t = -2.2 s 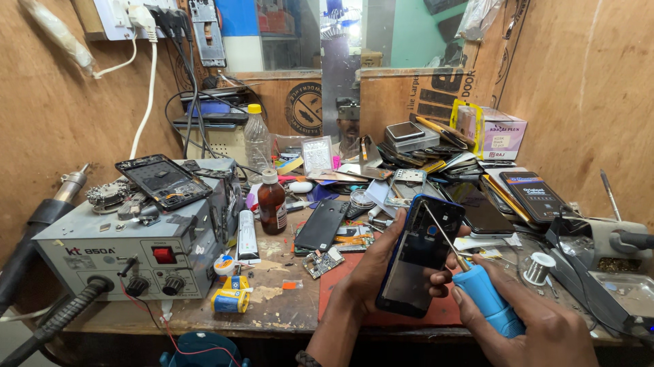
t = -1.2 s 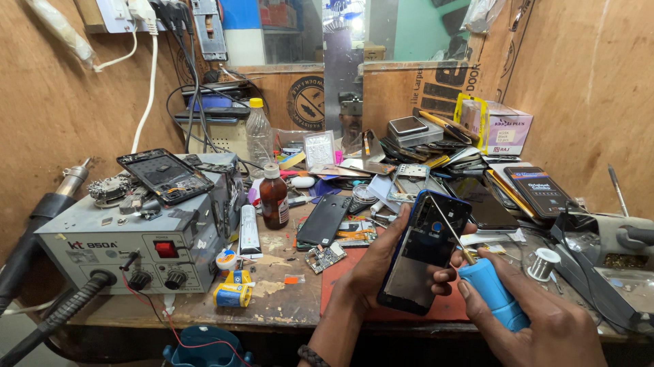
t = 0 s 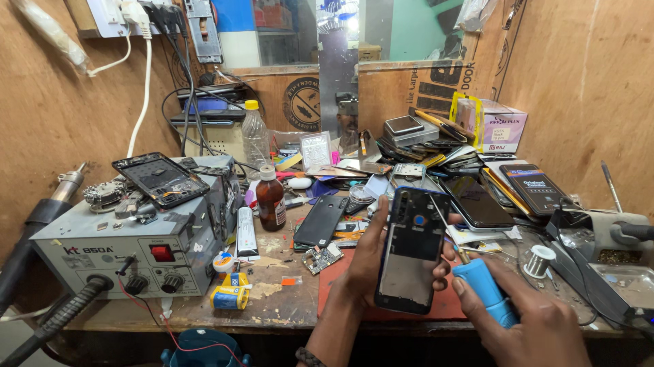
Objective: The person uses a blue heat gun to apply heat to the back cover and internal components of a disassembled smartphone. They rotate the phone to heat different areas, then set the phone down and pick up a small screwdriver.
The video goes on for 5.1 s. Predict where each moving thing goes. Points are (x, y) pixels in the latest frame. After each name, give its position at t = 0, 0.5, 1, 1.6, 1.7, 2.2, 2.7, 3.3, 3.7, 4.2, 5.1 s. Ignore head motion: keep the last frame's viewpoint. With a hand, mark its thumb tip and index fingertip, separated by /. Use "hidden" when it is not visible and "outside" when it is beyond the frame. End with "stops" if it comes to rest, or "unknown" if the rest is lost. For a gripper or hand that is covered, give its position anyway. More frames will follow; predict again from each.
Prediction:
opened blue-edged smartphone: (412, 251) (397, 235) (388, 239) stops
blue handheld tool with metal rod: (484, 294) (454, 290) (424, 282) (421, 284) (421, 285) (425, 283) (426, 282) (425, 283) (425, 282) (423, 283) (419, 283)
left hand: (381, 200)/(455, 220) (399, 208)/(407, 192) (361, 198)/(399, 206) (361, 199)/(399, 208) (359, 199)/(398, 205) (358, 199)/(397, 203) (360, 198)/(398, 203) (361, 199)/(398, 203) (362, 198)/(397, 203) (362, 199)/(400, 204) (369, 200)/(405, 213)
right hand: (460, 289)/(478, 258) (436, 262)/(437, 262) (402, 257)/(407, 265) (401, 264)/(404, 265) (401, 265)/(405, 264) (403, 260)/(407, 268) (402, 258)/(405, 256) (402, 260)/(406, 262) (403, 259)/(405, 257) (402, 260)/(406, 262) (397, 263)/(404, 262)

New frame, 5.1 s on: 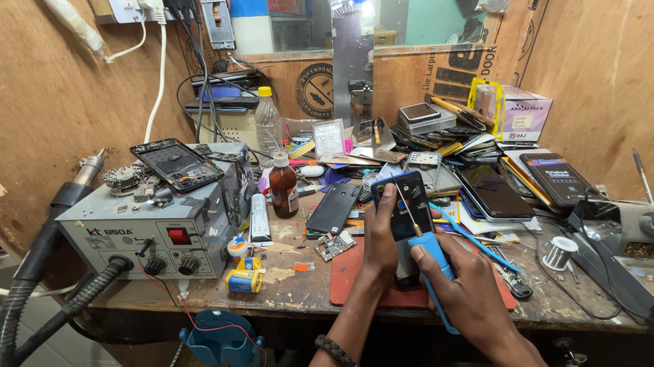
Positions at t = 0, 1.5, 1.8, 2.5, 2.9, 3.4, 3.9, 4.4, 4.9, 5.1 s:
blue handheld tool with metal rod: (435, 270) (434, 273) (436, 272) (437, 274) (439, 274) (439, 275) (438, 276) (440, 274) (440, 275) (432, 284)
left hand: (385, 185)/(422, 199) (364, 190)/(425, 197) (368, 189)/(425, 196) (369, 189)/(426, 195) (371, 189)/(428, 196) (370, 189)/(427, 195) (371, 188)/(429, 195) (378, 187)/(430, 198) (378, 187)/(439, 195) (379, 184)/(442, 193)
right hand: (413, 249)/(419, 249) (421, 258)/(421, 267) (421, 256)/(421, 262) (419, 249)/(426, 266) (421, 251)/(427, 269) (422, 254)/(427, 271) (422, 254)/(424, 267) (428, 251)/(424, 261) (435, 253)/(419, 266) (426, 265)/(415, 273)

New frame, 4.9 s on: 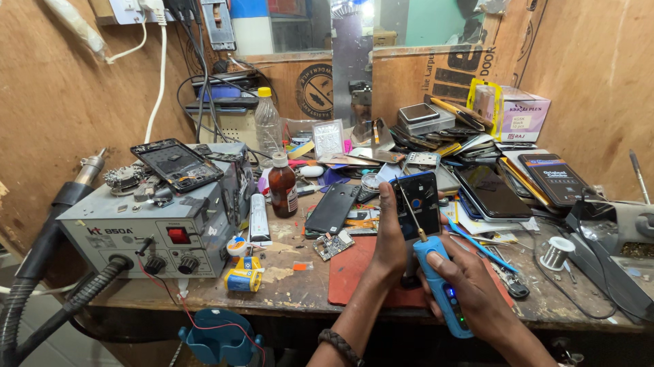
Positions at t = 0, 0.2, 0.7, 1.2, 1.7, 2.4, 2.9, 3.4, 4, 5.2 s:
opened blue-edged smartphone: (418, 224) (420, 226) (412, 230) (411, 228) (410, 229) (411, 229) (412, 229) (410, 228) (401, 224) (391, 209)
blue handheld tool with metal rod: (439, 275) (431, 284) (443, 279) (438, 280) (439, 280) (447, 277) (446, 277) (444, 277) (441, 277) (472, 273)
left hand: (379, 188)/(440, 196) (380, 184)/(442, 194) (367, 189)/(433, 194) (369, 190)/(433, 194) (367, 190)/(432, 194) (366, 190)/(430, 192) (367, 189)/(433, 194) (364, 189)/(429, 194) (373, 184)/(414, 187) (382, 198)/(374, 200)
right hand: (434, 254)/(419, 266) (425, 266)/(415, 273) (438, 253)/(422, 264) (430, 256)/(418, 272) (430, 256)/(419, 272) (446, 246)/(426, 255) (443, 247)/(424, 257) (441, 248)/(421, 256) (438, 248)/(419, 261) (469, 237)/(444, 248)

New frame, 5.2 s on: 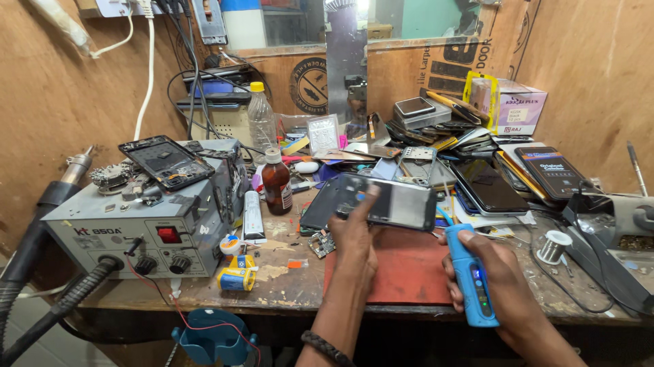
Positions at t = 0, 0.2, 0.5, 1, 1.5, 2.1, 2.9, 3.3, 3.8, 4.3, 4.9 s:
opened blue-edged smartphone: (386, 203) (406, 206) (405, 202) (396, 191) (400, 194) (398, 191) (400, 194) (397, 191) (398, 191) (401, 193) (404, 195)
blue handheld tool with metal rod: (468, 266) (462, 269) (459, 272) (464, 268) (458, 269) (457, 270) (453, 275) (457, 273) (457, 274) (453, 275) (452, 278)
left hand: (377, 192)/(369, 195) (400, 200)/(387, 189) (398, 194)/(383, 188) (384, 191)/(366, 178) (388, 192)/(374, 181) (385, 191)/(372, 179) (388, 192)/(377, 181) (385, 191)/(371, 179) (386, 191)/(374, 181) (389, 192)/(377, 183) (391, 194)/(380, 183)
right hand: (465, 230)/(440, 242) (454, 235)/(436, 250) (449, 239)/(439, 259) (456, 233)/(439, 247) (450, 236)/(439, 256) (451, 239)/(439, 259) (447, 245)/(429, 256) (448, 240)/(430, 255) (447, 241)/(430, 256) (442, 248)/(429, 260) (439, 249)/(431, 264)

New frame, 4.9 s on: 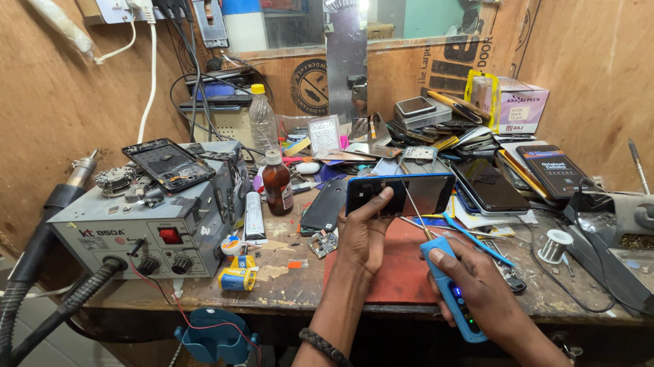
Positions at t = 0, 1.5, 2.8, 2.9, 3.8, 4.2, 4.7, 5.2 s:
opened blue-edged smartphone: (401, 196) (368, 206) (374, 208) (374, 208) (378, 208) (375, 206) (389, 205) (407, 192)
blue handheld tool with metal rod: (449, 278) (449, 281) (446, 279) (446, 279) (445, 280) (449, 277) (456, 263) (449, 265)
left hand: (387, 194)/(377, 183) (362, 182)/(363, 171) (369, 184)/(372, 174) (369, 185)/(372, 175) (377, 186)/(377, 175) (371, 185)/(372, 180) (380, 191)/(370, 193) (397, 194)/(376, 183)
right hand: (435, 249)/(427, 264) (427, 253)/(430, 271) (417, 262)/(427, 241) (416, 262)/(427, 242) (413, 264)/(425, 241) (423, 257)/(429, 242) (449, 229)/(430, 244) (438, 231)/(426, 247)

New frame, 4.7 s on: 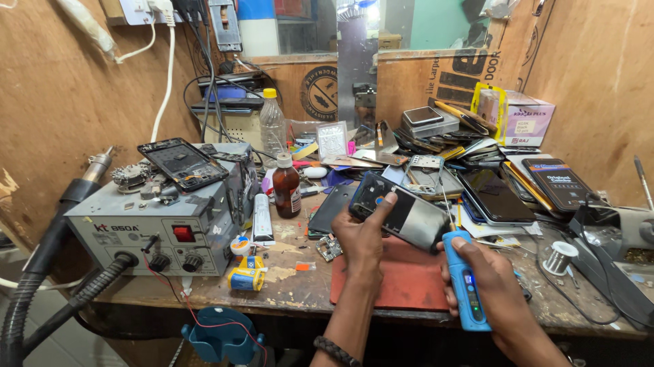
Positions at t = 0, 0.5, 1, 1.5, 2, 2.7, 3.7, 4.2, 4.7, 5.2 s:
opened blue-edged smartphone: (400, 212) (418, 200) (420, 202) (421, 200) (423, 200) (426, 201) (404, 197) (402, 202) (411, 205) (411, 203)
blue handheld tool with metal rod: (464, 271) (458, 273) (448, 277) (448, 278) (445, 282) (448, 282) (468, 275) (466, 274) (459, 276) (455, 279)
left hand: (391, 198)/(380, 199) (408, 201)/(387, 190) (407, 200)/(389, 187) (405, 200)/(388, 187) (407, 201)/(390, 187) (411, 202)/(392, 188) (388, 196)/(367, 189) (384, 198)/(362, 191) (395, 200)/(375, 191) (395, 199)/(375, 190)
right hand: (458, 237)/(439, 251) (448, 239)/(435, 254) (436, 250)/(431, 266) (433, 253)/(430, 270) (428, 260)/(429, 277) (429, 257)/(429, 271) (465, 241)/(443, 249) (461, 242)/(442, 247) (452, 246)/(440, 260) (444, 248)/(431, 260)

